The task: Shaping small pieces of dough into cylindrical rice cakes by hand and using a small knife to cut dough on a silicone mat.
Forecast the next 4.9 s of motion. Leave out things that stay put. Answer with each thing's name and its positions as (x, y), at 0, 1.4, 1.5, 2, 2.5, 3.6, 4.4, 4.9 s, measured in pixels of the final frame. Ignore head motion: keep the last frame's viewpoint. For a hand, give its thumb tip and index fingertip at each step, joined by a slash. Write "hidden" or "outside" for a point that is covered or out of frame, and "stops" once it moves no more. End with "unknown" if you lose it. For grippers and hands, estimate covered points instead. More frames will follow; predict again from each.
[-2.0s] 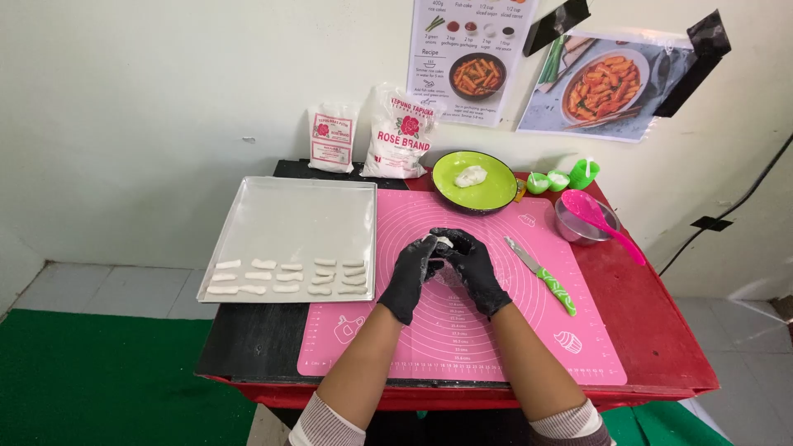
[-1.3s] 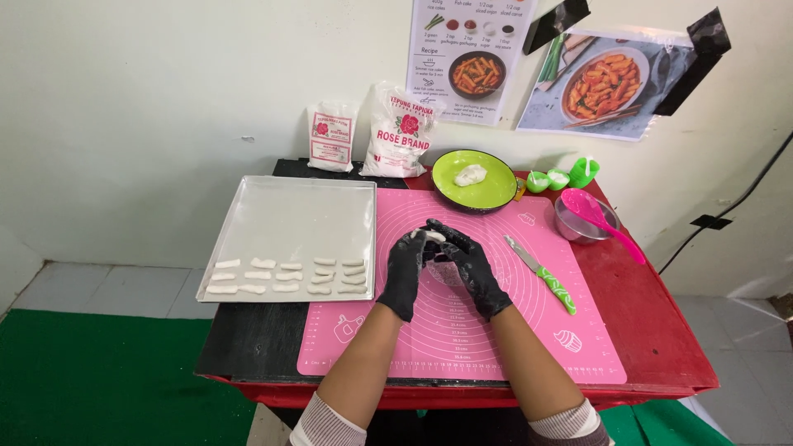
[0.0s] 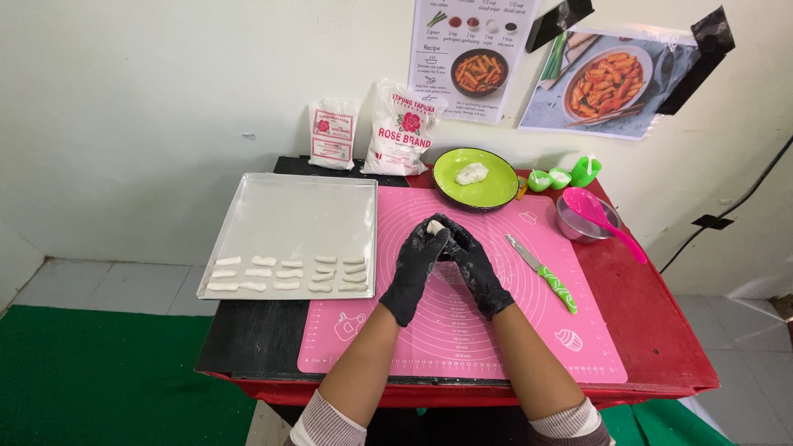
small white dough piece: (435, 228) (446, 231) (449, 233) (461, 236) (452, 239) (434, 248) (424, 248) (433, 248)
left hand: (442, 231)/(439, 223) (446, 226)/(448, 210) (444, 226)/(447, 214) (455, 237)/(454, 228) (448, 234)/(452, 227) (431, 233)/(440, 229) (421, 238)/(430, 231) (429, 232)/(439, 236)
right hand: (441, 229)/(442, 213) (471, 223)/(445, 210) (464, 224)/(440, 216) (450, 233)/(447, 236) (447, 232)/(441, 233) (432, 245)/(427, 239) (440, 244)/(432, 237) (423, 246)/(422, 232)

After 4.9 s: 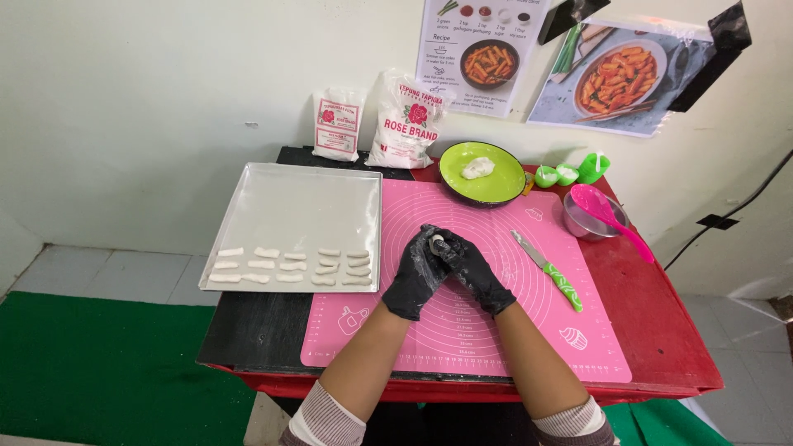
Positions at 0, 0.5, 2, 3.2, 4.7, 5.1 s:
small white dough piece: (436, 243) (446, 242) (427, 259) (454, 280) stops
left hand: (433, 226)/(443, 230) (447, 227)/(451, 234) (430, 226)/(440, 229) (407, 219)/(441, 216) (395, 225)/(419, 219) (394, 226)/(418, 217)
right hand: (427, 240)/(426, 226) (428, 243)/(431, 230) (462, 222)/(433, 224) (514, 216)/(484, 204) (478, 224)/(479, 219) (451, 251)/(464, 232)

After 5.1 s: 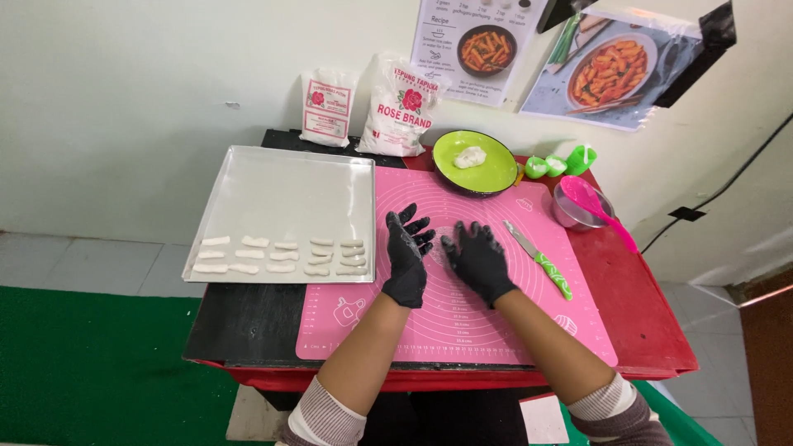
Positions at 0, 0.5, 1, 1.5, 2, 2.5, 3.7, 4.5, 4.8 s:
small white dough piece: (470, 271) (470, 271) (470, 271) (457, 265) (447, 261) (440, 258) hidden hidden hidden
left hand: (388, 214)/(412, 206) (383, 214)/(405, 205) (370, 217)/(381, 204) (372, 218)/(383, 206) (372, 218)/(383, 206) (369, 217)/(378, 202) (371, 219)/(373, 209) stops
right hand: (445, 240)/(457, 222) (429, 294)/(432, 257) (422, 208)/(424, 183) (429, 271)/(424, 239) (424, 267)/(425, 234) (414, 213)/(419, 189) (429, 285)/(432, 246) (413, 226)/(422, 200) (422, 281)/(425, 245)

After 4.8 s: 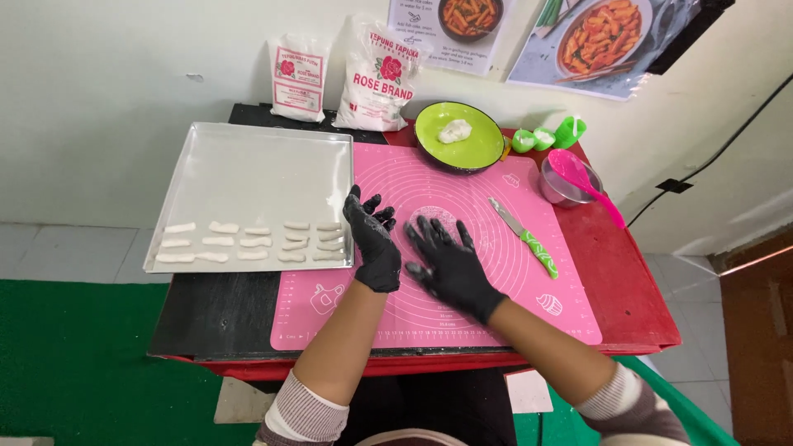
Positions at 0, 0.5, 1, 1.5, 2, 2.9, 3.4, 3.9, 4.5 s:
right hand: (404, 266)/(408, 228) (417, 275)/(404, 243) (389, 205)/(388, 177) (403, 256)/(397, 221) (421, 288)/(409, 254) (390, 196)/(382, 173) (400, 255)/(398, 218) (406, 266)/(406, 229) (384, 194)/(392, 166)

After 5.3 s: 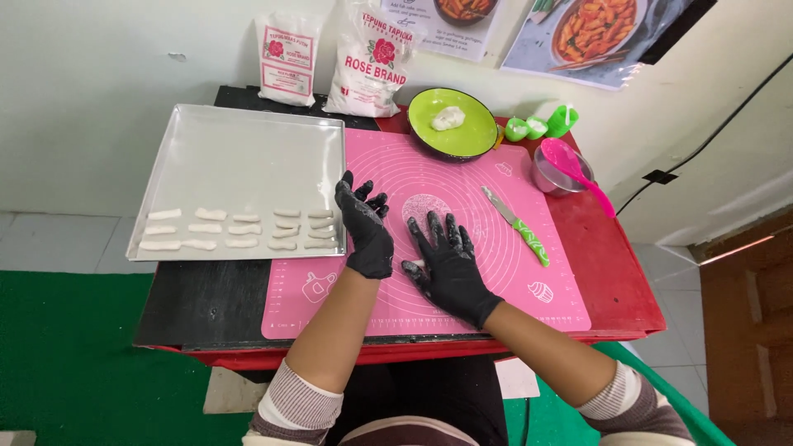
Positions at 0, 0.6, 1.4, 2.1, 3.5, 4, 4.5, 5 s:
small white dough piece: (403, 224) (402, 225) hidden hidden hidden (405, 228) (430, 229) (458, 231)
right hand: (403, 266)/(409, 222) (383, 187)/(395, 158) (397, 244)/(400, 206) (386, 212)/(390, 177) (398, 233)/(400, 195) (380, 190)/(388, 159) (399, 256)/(410, 218) (385, 221)/(394, 183)

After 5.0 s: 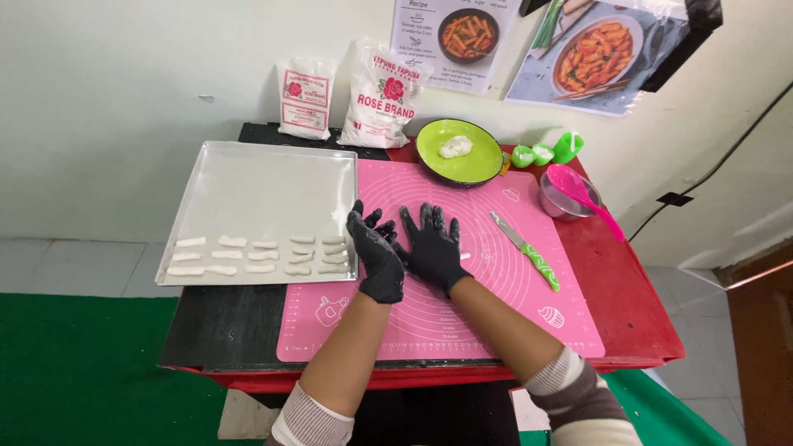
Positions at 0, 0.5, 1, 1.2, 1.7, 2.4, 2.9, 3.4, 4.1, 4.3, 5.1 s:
right hand: (393, 247)/(402, 211) (393, 226)/(402, 200) (406, 284)/(423, 250) (401, 274)/(417, 240) (390, 220)/(392, 190) (407, 283)/(424, 246) (400, 263)/(410, 226) (394, 222)/(404, 192) (404, 272)/(414, 233) (408, 287)/(421, 248) (391, 227)/(403, 198)

